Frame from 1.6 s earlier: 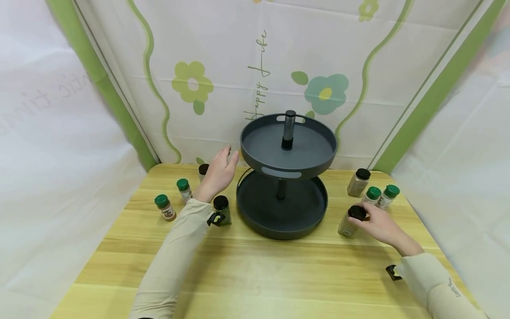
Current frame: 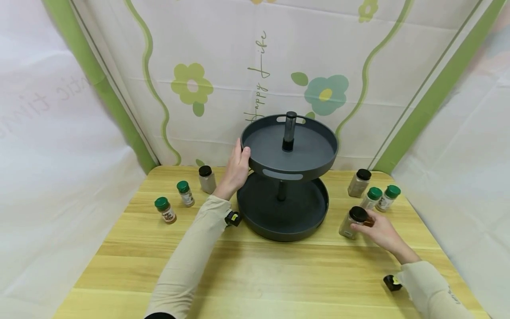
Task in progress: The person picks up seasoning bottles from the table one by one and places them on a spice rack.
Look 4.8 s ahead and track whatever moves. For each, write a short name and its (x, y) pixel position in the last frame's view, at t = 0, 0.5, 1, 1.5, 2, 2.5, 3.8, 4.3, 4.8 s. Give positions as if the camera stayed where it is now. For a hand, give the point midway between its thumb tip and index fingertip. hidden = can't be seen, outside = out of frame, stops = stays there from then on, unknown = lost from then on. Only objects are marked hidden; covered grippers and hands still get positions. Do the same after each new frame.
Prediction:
black-capped square spice jar: (353, 222) (351, 221) (349, 218) (352, 209) (352, 199) (350, 191) (353, 169) (356, 164) (360, 152)
right hand: (355, 220) (354, 219) (352, 215) (355, 208) (355, 195) (354, 187) (355, 165) (359, 159) (363, 149)

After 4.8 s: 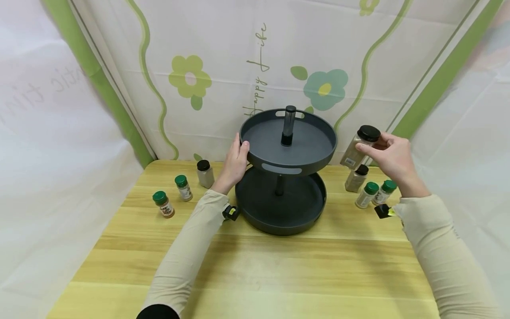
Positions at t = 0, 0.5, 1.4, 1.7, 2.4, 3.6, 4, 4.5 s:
black-capped square spice jar: (359, 148) (365, 137) (359, 129) (358, 127) (347, 125) (335, 125) (332, 126) hidden
right hand: (362, 145) (367, 133) (361, 126) (359, 124) (348, 119) (337, 119) (334, 121) unknown

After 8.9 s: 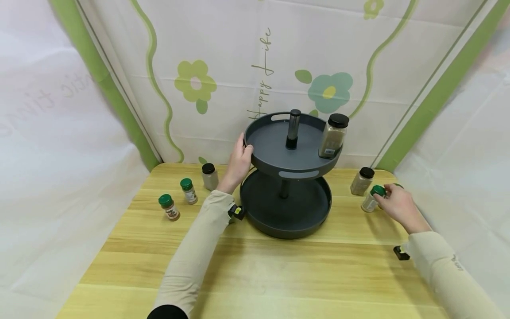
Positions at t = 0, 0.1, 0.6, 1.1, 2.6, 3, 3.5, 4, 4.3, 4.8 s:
green-capped white seasoning bottle: (373, 198) (373, 199) (373, 198) (373, 199) (372, 199) (372, 197) (369, 188) (370, 178) (373, 170) (373, 160)
right hand: (383, 190) (383, 191) (381, 193) (379, 196) (377, 199) (376, 196) (373, 186) (375, 174) (377, 166) (378, 157)

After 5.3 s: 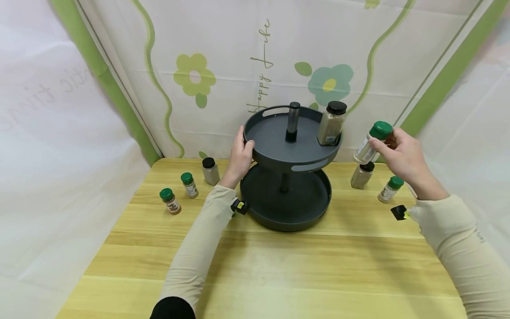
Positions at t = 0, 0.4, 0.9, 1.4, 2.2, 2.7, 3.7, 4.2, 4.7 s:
green-capped white seasoning bottle: (372, 144) (372, 135) (365, 130) (351, 125) (336, 129) (331, 136) (331, 140) (333, 135) (333, 135)
right hand: (376, 140) (374, 132) (366, 125) (351, 120) (337, 124) (333, 131) (332, 137) (351, 137) (373, 156)

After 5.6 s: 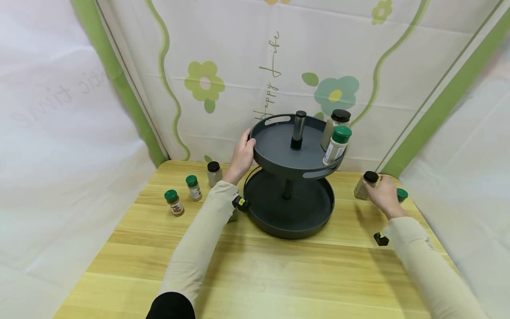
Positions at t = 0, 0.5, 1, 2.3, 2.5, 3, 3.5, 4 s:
right hand: (376, 179) (369, 184) (372, 181) (369, 182) (369, 182) (365, 183) stops

